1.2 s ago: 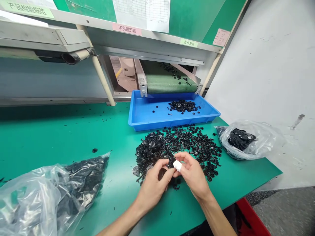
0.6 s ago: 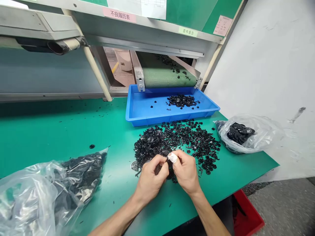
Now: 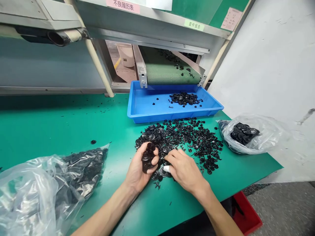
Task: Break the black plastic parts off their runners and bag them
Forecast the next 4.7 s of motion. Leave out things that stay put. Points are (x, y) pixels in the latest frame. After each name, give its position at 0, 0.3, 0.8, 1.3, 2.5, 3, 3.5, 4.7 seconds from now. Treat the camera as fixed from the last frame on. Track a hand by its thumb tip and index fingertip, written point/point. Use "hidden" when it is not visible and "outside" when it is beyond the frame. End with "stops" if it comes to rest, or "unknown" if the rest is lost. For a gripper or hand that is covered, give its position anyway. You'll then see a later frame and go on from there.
handful of black plastic discs: (148, 158) (150, 165) (159, 172) (157, 167) (229, 152) hidden hidden hidden
left hand: (150, 143)/(151, 147) (155, 147)/(153, 153) (169, 156)/(166, 165) (162, 151)/(162, 157) (245, 137)/(237, 144) (265, 131)/(263, 125) (223, 126)/(225, 125) (164, 169)/(167, 170)
right hand: (172, 163)/(166, 163) (176, 152)/(169, 151) (171, 164)/(167, 156) (180, 153)/(172, 150) (179, 149)/(175, 138) unknown

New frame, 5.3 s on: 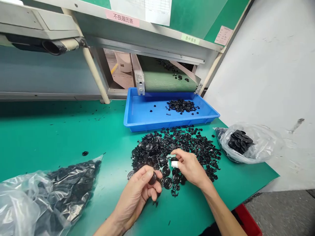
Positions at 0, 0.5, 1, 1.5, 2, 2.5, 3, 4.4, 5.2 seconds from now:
stack of black plastic discs: (153, 178) (151, 178) (150, 177) (149, 177) (150, 174) (156, 184) hidden (154, 188) hidden
black plastic disc: (174, 160) (167, 180) (162, 175) hidden hidden hidden hidden hidden hidden
black plastic disc: hidden hidden hidden hidden hidden hidden hidden (161, 172) (166, 184)
left hand: (156, 170)/(155, 174) (167, 190)/(172, 177) (161, 178)/(164, 177) (150, 169)/(150, 175) (151, 162)/(155, 172) (168, 179)/(169, 180) (164, 175)/(164, 180) (160, 170)/(161, 177) (164, 178)/(165, 185)
right hand: (179, 163)/(170, 158) (167, 182)/(162, 180) (175, 170)/(165, 163) (173, 156)/(165, 154) (170, 168)/(167, 165) (169, 173)/(165, 171) (166, 166)/(164, 168) (173, 181)/(158, 174) (170, 186)/(167, 183)

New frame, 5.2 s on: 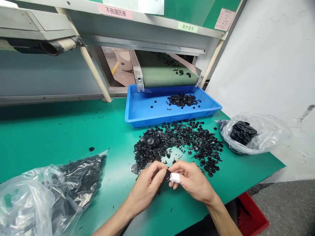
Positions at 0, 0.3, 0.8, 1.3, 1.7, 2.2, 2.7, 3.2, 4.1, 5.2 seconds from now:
stack of black plastic discs: hidden hidden hidden (155, 173) (153, 176) (159, 176) hidden hidden (158, 182) hidden
black plastic disc: hidden hidden hidden hidden hidden (179, 163) (169, 169) hidden hidden hidden
left hand: (165, 169)/(165, 176) (166, 166)/(167, 172) (165, 174)/(167, 180) (157, 158)/(160, 166) (160, 160)/(159, 164) (171, 166)/(170, 166) (167, 167)/(168, 176) (165, 168)/(165, 182) (159, 162)/(163, 167) (167, 169)/(164, 181)
right hand: (170, 177)/(167, 174) (170, 172)/(167, 170) (170, 178)/(167, 174) (187, 160)/(177, 157) (185, 165)/(179, 169) (186, 163)/(178, 163) (177, 172)/(171, 177) (171, 177)/(162, 174) (177, 168)/(172, 171) (174, 177)/(162, 175)

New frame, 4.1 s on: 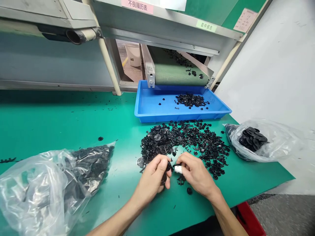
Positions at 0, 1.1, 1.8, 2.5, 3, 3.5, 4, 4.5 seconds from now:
stack of black plastic discs: (164, 177) hidden (145, 167) (146, 168) (154, 170) (149, 164) (143, 159) (144, 167)
left hand: (167, 158)/(169, 164) (174, 166)/(170, 178) (150, 145)/(150, 154) (151, 146)/(156, 156) (159, 150)/(162, 156) (163, 156)/(163, 164) (147, 144)/(150, 144) (153, 149)/(153, 146)
right hand: (182, 166)/(178, 168) (180, 175)/(169, 172) (170, 139)/(163, 137) (173, 142)/(164, 140) (167, 157)/(167, 155) (166, 165)/(160, 161) (173, 152)/(160, 146) (176, 150)/(173, 151)

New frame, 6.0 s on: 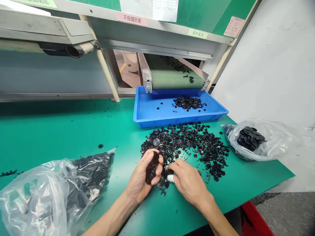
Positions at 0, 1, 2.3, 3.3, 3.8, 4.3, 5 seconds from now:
stack of black plastic discs: (152, 168) hidden (146, 169) (152, 167) (154, 170) (138, 164) (154, 168)
left hand: (155, 152)/(158, 153) (168, 168)/(170, 174) (149, 154)/(152, 158) (163, 160)/(163, 162) (162, 163)/(163, 167) (139, 147)/(143, 155) (160, 153)/(158, 156)
right hand: (177, 175)/(170, 175) (169, 164)/(166, 163) (174, 151)/(168, 151) (163, 158)/(158, 153) (162, 156)/(160, 159) (161, 130)/(157, 130) (162, 151)/(160, 153)

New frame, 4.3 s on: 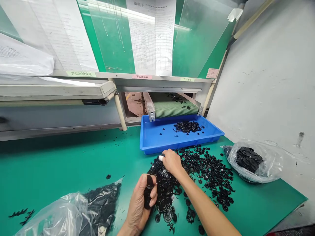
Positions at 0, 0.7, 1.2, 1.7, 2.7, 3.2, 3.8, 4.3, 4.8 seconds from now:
stack of black plastic discs: (148, 192) (162, 196) (160, 201) (158, 205) (161, 216) (181, 211) (203, 206) (228, 210) (263, 180)
black plastic disc: hidden (164, 176) (171, 196) (164, 186) hidden hidden hidden hidden hidden
left hand: (149, 175)/(151, 182) (168, 179)/(165, 183) (172, 190)/(169, 204) (163, 184)/(162, 196) (170, 186)/(169, 199) unknown
right hand: (166, 156)/(162, 156) (169, 178)/(167, 179) (175, 199)/(164, 193) (178, 177)/(168, 175) (184, 195)/(172, 198) (175, 199)/(167, 189) (201, 181)/(195, 176) (219, 181)/(213, 176) unknown

